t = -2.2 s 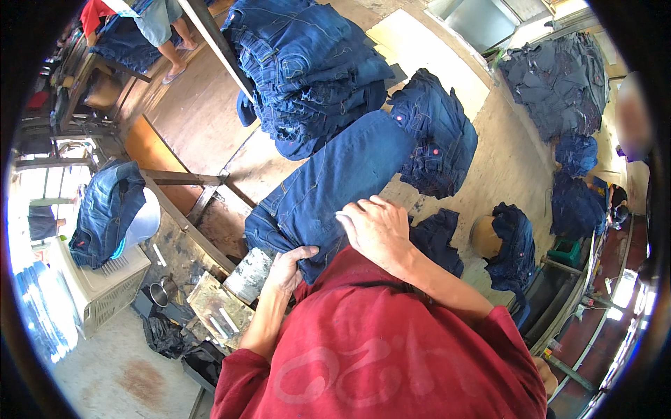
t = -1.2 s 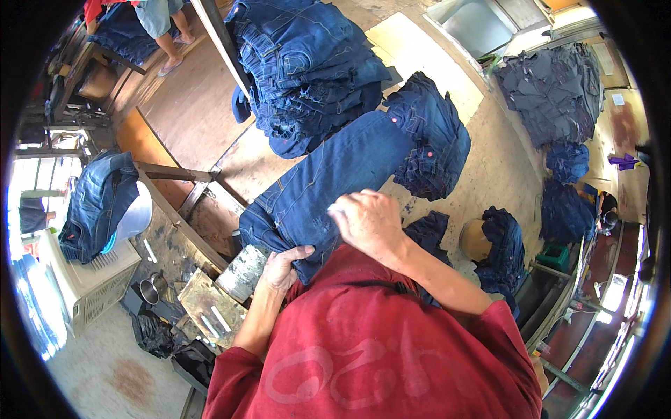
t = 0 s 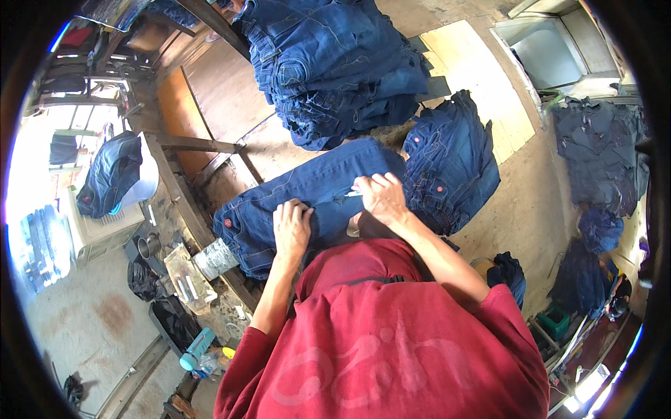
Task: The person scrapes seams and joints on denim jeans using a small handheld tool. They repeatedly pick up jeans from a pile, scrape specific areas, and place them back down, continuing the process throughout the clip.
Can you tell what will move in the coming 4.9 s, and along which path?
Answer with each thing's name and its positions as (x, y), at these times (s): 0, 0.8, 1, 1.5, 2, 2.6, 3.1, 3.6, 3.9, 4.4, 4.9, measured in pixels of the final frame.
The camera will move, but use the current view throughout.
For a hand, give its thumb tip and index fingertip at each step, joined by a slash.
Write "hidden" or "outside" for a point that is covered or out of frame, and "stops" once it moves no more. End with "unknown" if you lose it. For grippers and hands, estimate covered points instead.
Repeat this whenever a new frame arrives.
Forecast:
blue denim jeans: (309, 199) (310, 198) (309, 198) (309, 199) (315, 196) (312, 193) (307, 193) (308, 194) (311, 201) (317, 196) (370, 152)
small metal scraping tool: (354, 194) (366, 189) (366, 189) (366, 192) (361, 195) (365, 192) (363, 195) (379, 172) (420, 181) (416, 157) (422, 193)
left hand: (309, 209)/(303, 207) (341, 197)/(341, 202) (339, 198)/(341, 203) (327, 210)/(332, 216) (334, 205)/(337, 212) (338, 204)/(339, 208) (332, 224)/(333, 186) (326, 226)/(331, 192) (216, 206)/(212, 216) (273, 271)/(270, 267) (346, 148)/(362, 145)
right hand: (359, 189)/(362, 186) (359, 192)/(362, 187) (360, 191)/(361, 186) (360, 194)/(361, 189) (361, 198)/(358, 192) (359, 195)/(360, 190) (365, 196)/(371, 197) (379, 178)/(386, 177) (417, 180)/(409, 188) (402, 153)/(413, 167) (402, 190)/(416, 193)

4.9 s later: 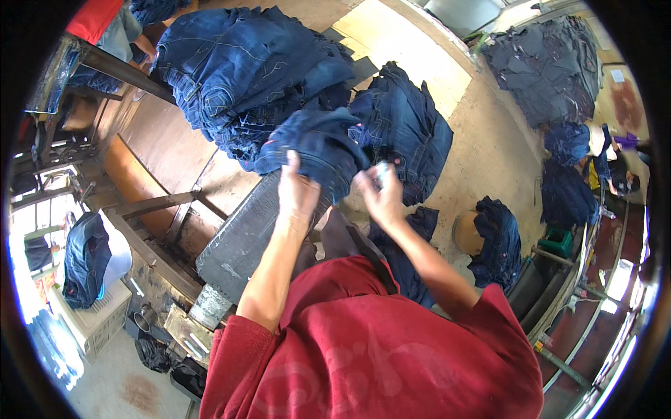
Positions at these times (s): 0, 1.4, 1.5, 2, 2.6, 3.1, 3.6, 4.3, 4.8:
blue denim jeans: (315, 150) (269, 221) (264, 216) (266, 220) (267, 217) (269, 218) (271, 219) (252, 223) (260, 228)
small metal scraping tool: (380, 171) (259, 227) (254, 222) (264, 233) (262, 225) (265, 226) (271, 231) (280, 215) (283, 211)
left hand: (291, 155)/(305, 146) (264, 175)/(250, 188) (263, 173)/(251, 186) (261, 170)/(252, 185) (259, 168)/(251, 185) (260, 169)/(251, 184) (260, 169)/(252, 183) (247, 224)/(233, 221) (247, 249)/(241, 248)
right hand: (359, 174)/(374, 173) (265, 233)/(259, 228) (258, 228)/(253, 223) (266, 237)/(262, 233) (267, 233)/(264, 230) (269, 232)/(270, 233) (273, 234)/(271, 232) (272, 225)/(275, 209) (280, 213)/(285, 209)

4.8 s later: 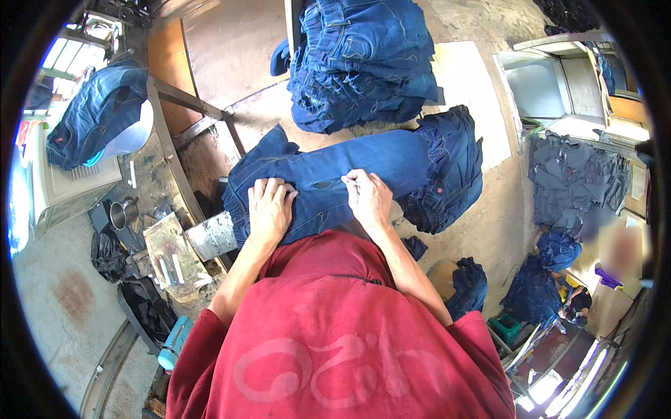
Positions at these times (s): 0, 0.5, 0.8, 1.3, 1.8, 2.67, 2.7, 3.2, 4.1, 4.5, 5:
blue denim jeans: (320, 182) (318, 171) (318, 170) (318, 170) (317, 171) (309, 176) (315, 177) (475, 78) (356, 25) stops
blue denim jeans: (451, 168) (451, 168) (451, 168) (451, 168) (451, 168) (451, 168) (451, 168) (451, 168) (455, 177) (472, 168) (351, 185)
small metal scraping tool: (349, 179) (358, 182) (358, 183) (357, 188) (350, 193) (445, 173) (454, 174) (580, 185) (465, 210) (463, 181) (399, 215)
left hand: (295, 196)/(290, 191) (328, 192)/(329, 196) (316, 202)/(321, 204) (320, 204)/(324, 211) (320, 211)/(321, 218) (256, 166)/(254, 168) (269, 170)/(270, 172) (498, 26)/(492, 31) (423, 176)/(422, 175) (454, 140)/(456, 148) (237, 185)/(247, 178)
right hand: (347, 180)/(351, 179) (341, 180)/(344, 181) (341, 184)/(345, 183) (341, 189)/(343, 186) (338, 194)/(341, 192) (433, 160)/(433, 165) (444, 160)/(442, 166) (589, 173)/(584, 170) (454, 213)/(465, 208) (449, 189)/(466, 178) (387, 213)/(393, 204)

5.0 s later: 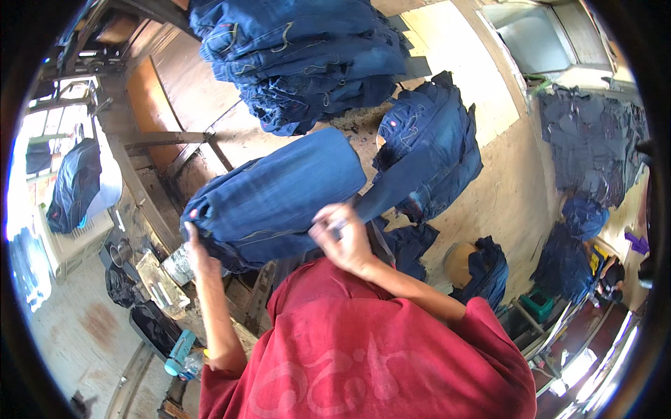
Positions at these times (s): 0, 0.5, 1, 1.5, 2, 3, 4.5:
blue denim jeans: (294, 197) (287, 191) (322, 170) (302, 186) (326, 176) (281, 203) (281, 200)
small metal scraping tool: (335, 226) (397, 162) (484, 138) (348, 147) (428, 118) (283, 174) (291, 177)
left hand: (188, 220)/(201, 209) (222, 211)/(204, 194) (285, 189)/(252, 159) (386, 195)/(382, 164) (345, 194)/(326, 162) (284, 153)/(273, 154) (289, 150)/(274, 152)
right hand: (318, 227)/(329, 215) (404, 132)/(390, 148) (468, 112)/(470, 119) (299, 153)/(315, 162) (346, 112)/(370, 119) (285, 182)/(282, 175) (292, 182)/(294, 185)

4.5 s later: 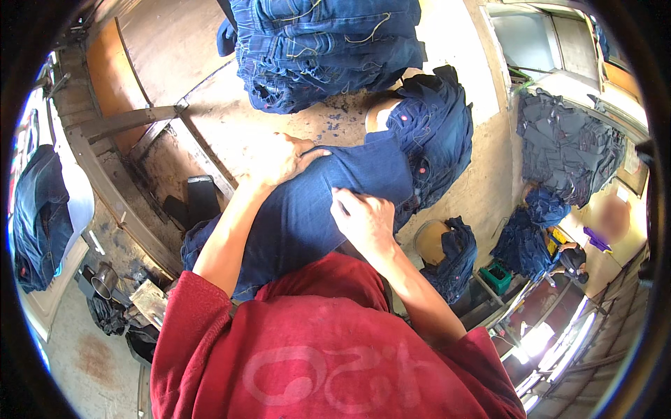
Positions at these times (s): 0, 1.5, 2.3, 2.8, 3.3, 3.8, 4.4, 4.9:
blue denim jeans: (306, 206) (306, 212) (305, 221) (299, 212) stops
small metal scraping tool: (335, 192) (422, 185) (436, 155) (266, 220) (271, 226) (272, 219) (278, 223) (277, 226)
left hand: (325, 155)/(303, 153) (297, 160)/(284, 148) (264, 207)/(246, 194) (260, 208)/(257, 195) (260, 206)/(259, 193) (261, 204)/(258, 193) (262, 202)/(260, 192) (262, 198)/(258, 190)
right hand: (337, 197)/(340, 201) (408, 180)/(406, 182) (425, 156)/(428, 160) (270, 233)/(267, 227) (273, 232)/(276, 233) (273, 229)/(275, 227) (277, 226)/(280, 227) (279, 236)/(282, 236)

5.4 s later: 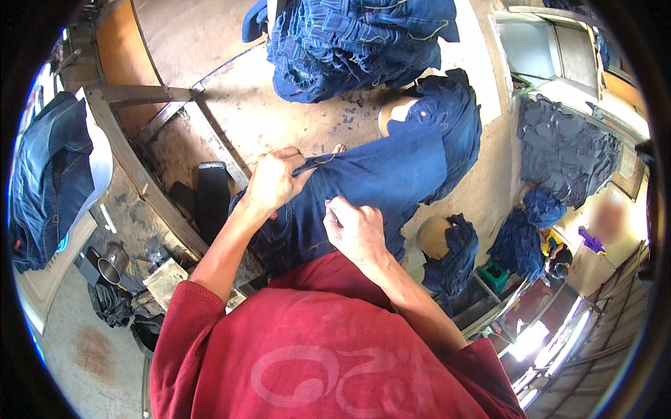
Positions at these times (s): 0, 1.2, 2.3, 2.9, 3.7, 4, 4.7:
blue denim jeans: (346, 189) (347, 186) (341, 201) (343, 209) stops
small metal scraping tool: (328, 204) (332, 199) (401, 223) (360, 275) (362, 275) (347, 274) (349, 263)
left hand: (310, 171)/(306, 162) (307, 170)/(302, 163) (289, 253)/(289, 234) (307, 267)/(315, 259) (306, 281)/(313, 260) (304, 281)/(308, 255) (303, 286)/(311, 251)
right hand: (329, 209)/(331, 208) (332, 206)/(336, 206) (397, 223)/(397, 216) (356, 274)/(364, 275) (362, 268)/(369, 267) (348, 272)/(358, 272) (350, 273)/(358, 267)

